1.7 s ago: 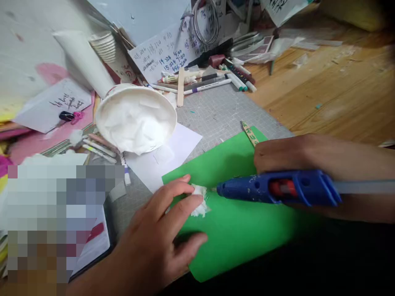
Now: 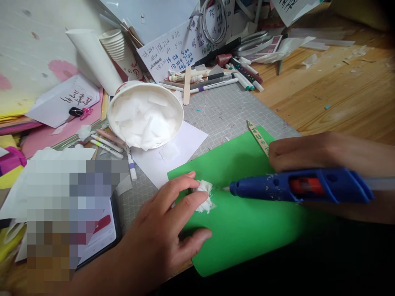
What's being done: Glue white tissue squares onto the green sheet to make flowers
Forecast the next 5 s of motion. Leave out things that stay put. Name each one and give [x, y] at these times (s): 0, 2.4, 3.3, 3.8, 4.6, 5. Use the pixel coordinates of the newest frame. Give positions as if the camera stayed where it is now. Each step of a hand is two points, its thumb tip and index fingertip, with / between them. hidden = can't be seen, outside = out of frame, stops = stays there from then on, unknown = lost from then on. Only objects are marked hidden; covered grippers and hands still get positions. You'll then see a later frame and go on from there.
blue hot glue gun: hidden [228, 165] outside outside stops
pointed craft stick with green print: [259, 139] [259, 139] [259, 139] [258, 150] hidden [243, 86]
left hand: [200, 219]/[207, 200] [205, 224]/[207, 198] [197, 215]/[206, 197] [197, 216]/[207, 196] [198, 222]/[208, 200] [203, 231]/[208, 198]

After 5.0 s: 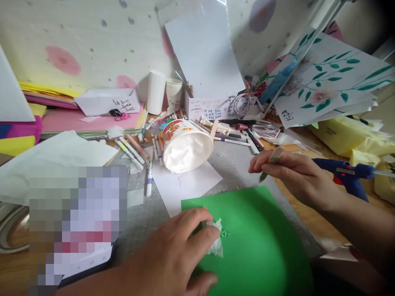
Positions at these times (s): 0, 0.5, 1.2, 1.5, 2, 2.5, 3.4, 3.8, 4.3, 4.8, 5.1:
pointed craft stick with green print: [270, 164] hidden hidden hidden [233, 181] [242, 183] [242, 181] [283, 176] [260, 193] [252, 202] [252, 199]
bunch of white tissue squares: [187, 153] [184, 157] [191, 167] [191, 181] [199, 174] stops
white tissue square: hidden hidden hidden hidden hidden hidden [218, 188] [230, 209] [231, 218] [232, 237] [233, 240]
left hand: [205, 277]/[219, 238] [209, 276]/[218, 235] [210, 279]/[219, 238] [213, 268]/[219, 232] [200, 226]/[207, 209] [200, 227]/[208, 213] [213, 194]/[214, 196] [224, 213]/[229, 217] [226, 219]/[228, 225] [225, 228]/[228, 226] [228, 243]/[235, 241]
right hand: [258, 169]/[252, 175] [192, 163]/[190, 164] [189, 163]/[193, 158] [219, 186]/[205, 167] [233, 197]/[223, 186] [231, 195]/[231, 198] [233, 192]/[232, 191] [271, 162]/[258, 175] [245, 186]/[247, 201] [235, 198]/[240, 214] [235, 195]/[239, 211]

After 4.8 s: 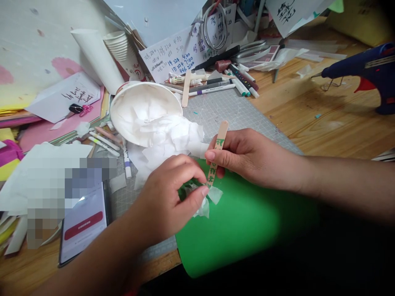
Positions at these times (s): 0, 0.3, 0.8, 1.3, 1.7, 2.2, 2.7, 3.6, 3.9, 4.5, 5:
pointed craft stick with green print: [217, 154] [217, 151] [225, 143] [222, 148] [239, 124] [230, 150] [247, 170] [241, 162] [237, 165] [248, 121] [210, 139]
white tissue square: [214, 194] [215, 196] [210, 187] [208, 188] [209, 186] [209, 186] hidden hidden hidden hidden hidden
white tissue square: hidden hidden hidden hidden hidden hidden [204, 182] [217, 196] [216, 195] [214, 192] [211, 193]
left hand: [201, 188]/[205, 186] [207, 201]/[213, 198] [198, 183]/[201, 188] [196, 182]/[200, 182] [189, 180]/[210, 190] [198, 181]/[209, 188] [203, 182]/[206, 179] [204, 189]/[212, 199] [203, 195]/[210, 200] [203, 192]/[204, 199] [202, 192]/[202, 198]
right hand: [203, 155]/[214, 171] [204, 152]/[213, 168] [213, 136]/[219, 154] [210, 144]/[218, 159] [229, 130]/[216, 126] [221, 155]/[216, 159] [225, 180]/[224, 181] [221, 168]/[235, 185] [217, 177]/[233, 191] [233, 125]/[217, 131] [210, 154]/[207, 156]

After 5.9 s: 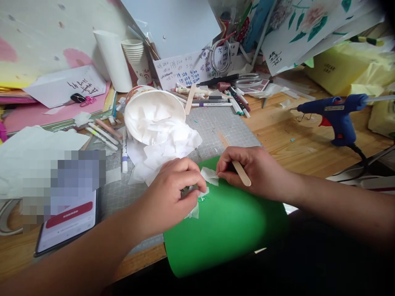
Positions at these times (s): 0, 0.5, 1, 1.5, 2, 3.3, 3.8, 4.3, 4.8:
pointed craft stick with green print: [235, 160] [240, 176] [246, 165] [241, 179] [234, 175] [231, 198] [221, 195] [246, 231] [252, 227]
white tissue square: [210, 176] [211, 187] [214, 189] [213, 187] [211, 187] hidden hidden hidden hidden
left hand: [194, 188]/[204, 194] [199, 189]/[199, 188] [199, 191]/[209, 198] [199, 190]/[205, 197] [200, 191]/[203, 197] [186, 202]/[192, 209] [197, 205]/[197, 207] [193, 206]/[193, 210] [196, 202]/[196, 203]
right hand: [223, 176]/[224, 175] [228, 193]/[232, 195] [238, 175]/[217, 174] [228, 178]/[234, 188] [222, 176]/[226, 183] [218, 204]/[224, 214] [215, 208]/[208, 208] [259, 269]/[256, 280] [238, 224]/[231, 236]

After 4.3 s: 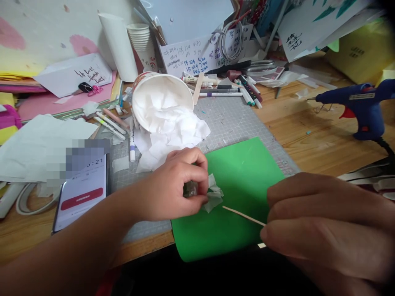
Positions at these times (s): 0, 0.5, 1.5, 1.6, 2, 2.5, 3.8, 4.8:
pointed craft stick with green print: [259, 222] [266, 218] [259, 181] [255, 185] [249, 169] hidden [231, 181] [246, 198]
white tissue square: [214, 198] [212, 191] [210, 191] [210, 188] [211, 186] hidden hidden hidden
white tissue square: hidden hidden hidden hidden hidden hidden [209, 194] [210, 185]
left hand: [201, 195]/[201, 200] [204, 192]/[204, 193] [191, 190]/[206, 196] [191, 190]/[205, 194] [208, 197]/[197, 200] [192, 195]/[197, 192] [198, 195]/[196, 201] [203, 192]/[203, 198]
right hand: [273, 260]/[271, 271] [250, 215]/[242, 226] [245, 185]/[248, 192] [242, 189]/[242, 197] [237, 171]/[240, 178] [223, 123]/[221, 133] [215, 190]/[216, 195] [218, 199]/[226, 208]

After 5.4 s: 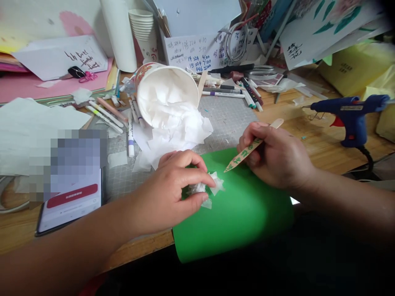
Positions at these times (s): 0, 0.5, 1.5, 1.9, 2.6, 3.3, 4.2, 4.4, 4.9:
pointed craft stick with green print: [254, 145] [210, 132] hidden hidden hidden [245, 184] [262, 170] [255, 163] [263, 121]
white tissue square: hidden hidden [237, 241] [214, 194] [211, 193] [204, 191] [213, 184] stops
left hand: [201, 192]/[215, 189] [198, 195]/[215, 190] [215, 233]/[214, 189] [216, 211]/[211, 190] [207, 185]/[213, 188] [209, 196]/[213, 187] [203, 185]/[210, 183] [209, 195]/[208, 181] [202, 183]/[211, 183]
right hand: [250, 121]/[253, 143] [205, 145]/[200, 137] [242, 229]/[241, 228] [230, 187]/[228, 192] unknown

